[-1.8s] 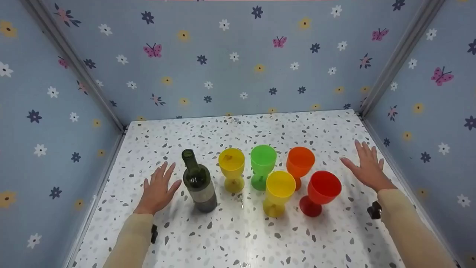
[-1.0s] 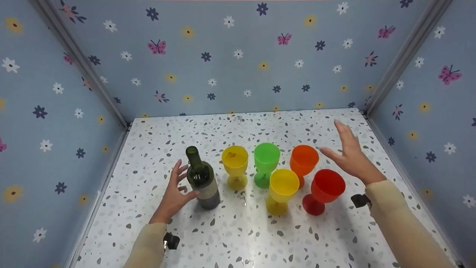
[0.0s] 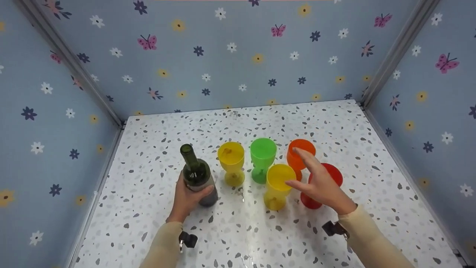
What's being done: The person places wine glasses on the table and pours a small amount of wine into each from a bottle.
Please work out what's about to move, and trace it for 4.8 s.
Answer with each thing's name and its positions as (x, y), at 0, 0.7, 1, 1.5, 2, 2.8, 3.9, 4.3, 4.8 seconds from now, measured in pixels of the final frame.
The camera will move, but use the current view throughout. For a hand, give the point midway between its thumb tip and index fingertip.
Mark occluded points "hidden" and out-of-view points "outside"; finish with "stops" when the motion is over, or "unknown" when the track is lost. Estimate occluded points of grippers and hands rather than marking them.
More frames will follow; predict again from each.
green wine bottle: (199, 179) (209, 178) (217, 179) (220, 183) (221, 183) (221, 182) stops
left hand: (200, 171) (210, 174) (215, 178) (219, 180) (221, 179) (221, 178) (221, 176) stops
right hand: (284, 160) (276, 170) stops

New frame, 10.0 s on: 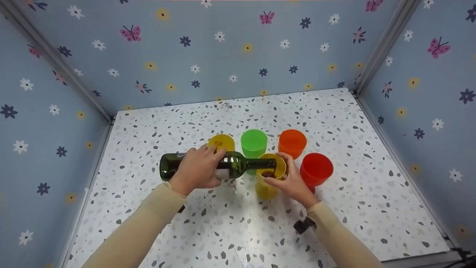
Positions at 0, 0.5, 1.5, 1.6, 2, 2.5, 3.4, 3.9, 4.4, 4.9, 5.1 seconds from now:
green wine bottle: (215, 165) (215, 165) (215, 165) (215, 165) (215, 165) (216, 166) (219, 166) (218, 166) (221, 169) (222, 176) (218, 177)
left hand: (216, 162) (216, 162) (217, 163) (217, 162) (217, 163) (217, 164) (221, 164) (220, 162) (221, 167) (222, 173) (219, 174)

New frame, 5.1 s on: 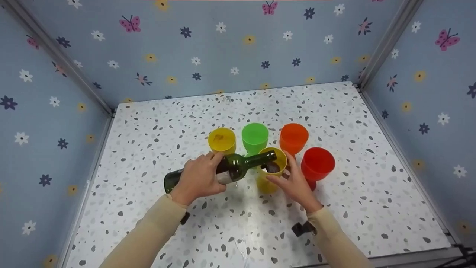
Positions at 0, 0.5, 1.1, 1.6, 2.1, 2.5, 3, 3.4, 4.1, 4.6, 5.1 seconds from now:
green wine bottle: (219, 170) (200, 179) (185, 181) (175, 177) (171, 170) (169, 166) (167, 165) (165, 162) (165, 159) (164, 156) (163, 155)
left hand: (219, 167) (202, 174) (187, 175) (176, 174) (172, 167) (169, 164) (167, 163) (166, 159) (164, 154) stops
right hand: (268, 159) (267, 159) (267, 152) (240, 140) (225, 135) (218, 137) stops

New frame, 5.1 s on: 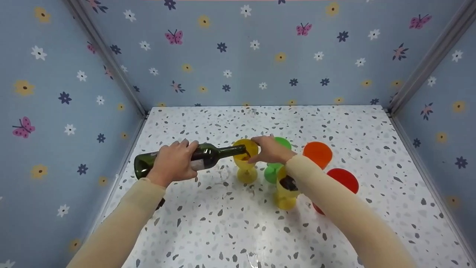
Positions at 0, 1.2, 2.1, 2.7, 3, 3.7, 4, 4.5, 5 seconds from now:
green wine bottle: (190, 159) (190, 158) (190, 158) (191, 159) (191, 159) (196, 160) (196, 160) (194, 162) (181, 169)
left hand: (190, 156) (189, 155) (190, 155) (191, 155) (191, 154) (196, 156) (196, 157) (194, 158) (182, 165)

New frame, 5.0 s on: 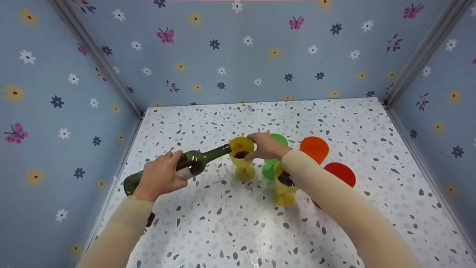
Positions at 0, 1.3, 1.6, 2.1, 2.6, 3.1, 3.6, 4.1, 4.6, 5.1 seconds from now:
green wine bottle: (177, 169) (180, 174) (188, 168) (204, 161) (210, 155) (213, 150) stops
left hand: (178, 165) (182, 168) (191, 165) (205, 157) (211, 152) (214, 148) (215, 146) stops
right hand: (239, 147) (274, 138) stops

